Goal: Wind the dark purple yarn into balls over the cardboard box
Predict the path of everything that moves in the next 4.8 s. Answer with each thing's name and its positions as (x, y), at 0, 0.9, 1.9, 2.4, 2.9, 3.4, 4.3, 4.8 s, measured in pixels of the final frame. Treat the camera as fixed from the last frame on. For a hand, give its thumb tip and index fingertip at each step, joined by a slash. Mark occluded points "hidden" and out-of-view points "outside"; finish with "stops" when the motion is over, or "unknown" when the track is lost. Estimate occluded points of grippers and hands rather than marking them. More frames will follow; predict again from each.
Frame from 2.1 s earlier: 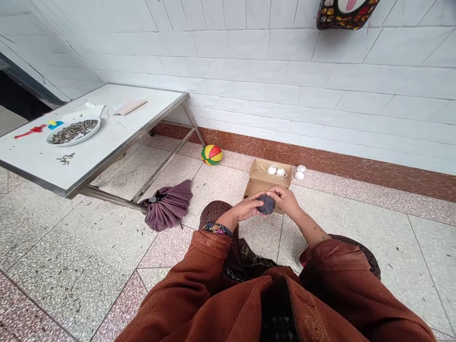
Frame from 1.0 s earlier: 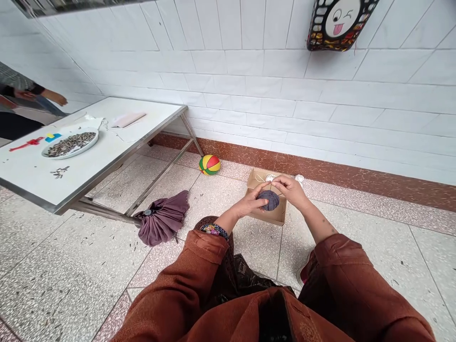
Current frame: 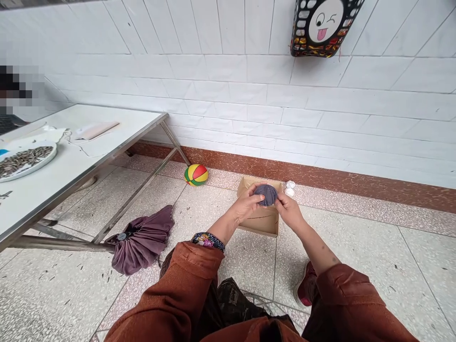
large dark purple yarn ball: (265, 195) (268, 194) (265, 190) (263, 199) (262, 187) (272, 206) (269, 207) (264, 192)
left hand: (265, 198)/(267, 185) (267, 196)/(269, 181) (264, 193)/(267, 179) (266, 205)/(266, 186) (263, 190)/(262, 177) (271, 210)/(275, 190) (270, 215)/(273, 192) (266, 197)/(264, 182)
right hand: (272, 198)/(271, 203) (274, 201)/(273, 206) (272, 199)/(271, 204) (274, 196)/(272, 199) (267, 204)/(266, 209) (280, 193)/(279, 197) (277, 195)/(275, 198) (268, 205)/(267, 211)

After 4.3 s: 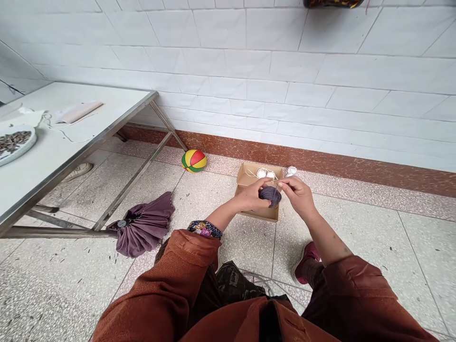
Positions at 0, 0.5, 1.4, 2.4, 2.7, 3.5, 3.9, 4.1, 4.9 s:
large dark purple yarn ball: (270, 196) (265, 181) (260, 175) (265, 181) (263, 187) (264, 185) (275, 201) (269, 185) (272, 192)
left hand: (271, 204)/(274, 180) (266, 186)/(265, 169) (260, 180)/(260, 165) (264, 186)/(263, 168) (266, 197)/(262, 174) (266, 193)/(262, 171) (271, 205)/(279, 183) (266, 189)/(272, 172) (267, 195)/(275, 176)
right hand: (279, 184)/(276, 187) (268, 194)/(268, 200) (266, 196)/(263, 200) (271, 194)/(269, 198) (270, 196)/(267, 198) (267, 199)/(265, 203) (278, 186)/(276, 190) (276, 190)/(274, 195) (278, 186)/(276, 190)

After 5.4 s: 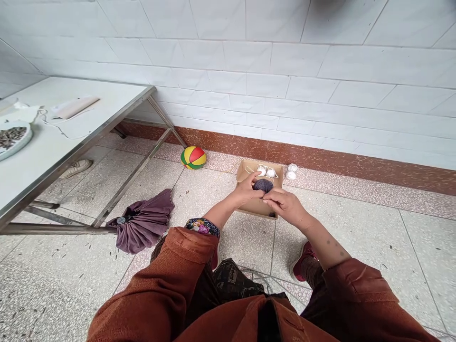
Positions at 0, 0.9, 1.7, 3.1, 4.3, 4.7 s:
large dark purple yarn ball: (263, 186) (261, 184) (273, 198) (268, 186) (274, 200) (261, 178)
left hand: (265, 195)/(264, 173) (263, 191)/(261, 172) (270, 200)/(279, 185) (264, 191)/(272, 177) (274, 202)/(279, 186) (261, 179)/(263, 172)
right hand: (265, 199)/(262, 202) (264, 200)/(261, 202) (278, 183)/(277, 188) (279, 186)/(275, 189) (279, 184)/(277, 187) (271, 192)/(267, 193)

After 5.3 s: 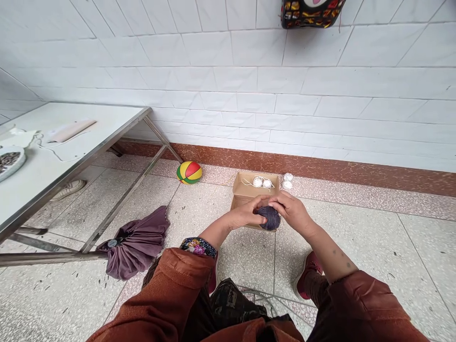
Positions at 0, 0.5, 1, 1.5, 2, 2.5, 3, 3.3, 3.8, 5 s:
large dark purple yarn ball: (269, 218) (254, 194) (269, 215) (256, 196) (269, 210) (258, 197) (262, 200) (254, 194) (267, 209) (270, 213)
left hand: (266, 222)/(273, 199) (257, 198)/(254, 182) (263, 219)/(271, 193) (258, 200)/(253, 182) (264, 215)/(272, 190) (261, 205)/(256, 182) (258, 204)/(264, 184) (255, 196)/(253, 181) (261, 212)/(268, 190) (265, 211)/(274, 192)
right hand: (271, 201)/(269, 205) (262, 213)/(259, 215) (272, 199)/(268, 203) (263, 213)/(261, 216) (274, 199)/(270, 202) (266, 207)/(264, 210) (270, 201)/(267, 203) (261, 213)/(260, 216) (270, 196)/(268, 201) (272, 196)/(271, 199)

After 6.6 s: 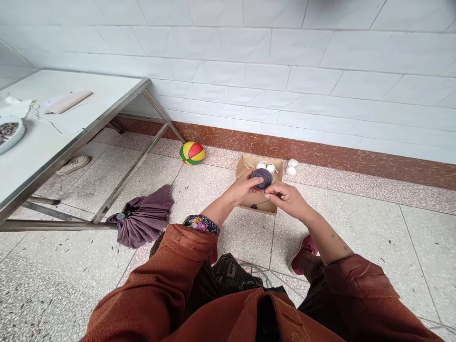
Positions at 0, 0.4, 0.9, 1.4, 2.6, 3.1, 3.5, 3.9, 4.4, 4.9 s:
large dark purple yarn ball: (261, 179) (275, 199) (261, 178) (275, 196) (274, 189) (265, 180) (275, 193) (274, 190) (263, 181) (274, 197)
left hand: (264, 180)/(265, 173) (270, 197)/(280, 178) (263, 178)/(263, 172) (270, 197)/(280, 178) (266, 186)/(277, 174) (263, 179)/(268, 173) (271, 192)/(278, 183) (270, 189)/(278, 176) (265, 184)/(266, 173) (265, 191)/(281, 180)
right hand: (267, 194)/(266, 197) (277, 179)/(276, 183) (266, 195)/(265, 199) (280, 178)/(278, 182) (277, 181)/(276, 186) (269, 192)/(268, 195) (278, 180)/(277, 183) (279, 179)/(277, 183) (270, 188)/(269, 192) (277, 181)/(277, 187)

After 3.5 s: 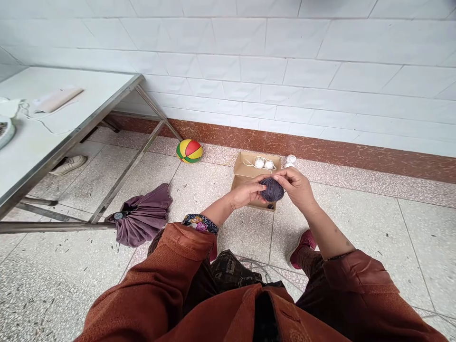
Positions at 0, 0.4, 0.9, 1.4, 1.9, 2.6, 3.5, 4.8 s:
large dark purple yarn ball: (272, 189) (271, 187) (260, 178) (271, 194) (256, 176) (259, 173) (260, 171) (265, 192)
left hand: (267, 189)/(275, 179) (267, 186)/(275, 173) (262, 181)/(263, 169) (262, 188)/(278, 176) (258, 181)/(259, 168) (256, 177)/(260, 165) (257, 177)/(261, 164) (266, 198)/(269, 174)
right hand: (275, 176)/(274, 180) (276, 175)/(274, 180) (267, 185)/(266, 189) (274, 177)/(274, 183) (264, 191)/(262, 193) (269, 185)/(269, 191) (269, 180)/(268, 185) (269, 183)/(269, 187)

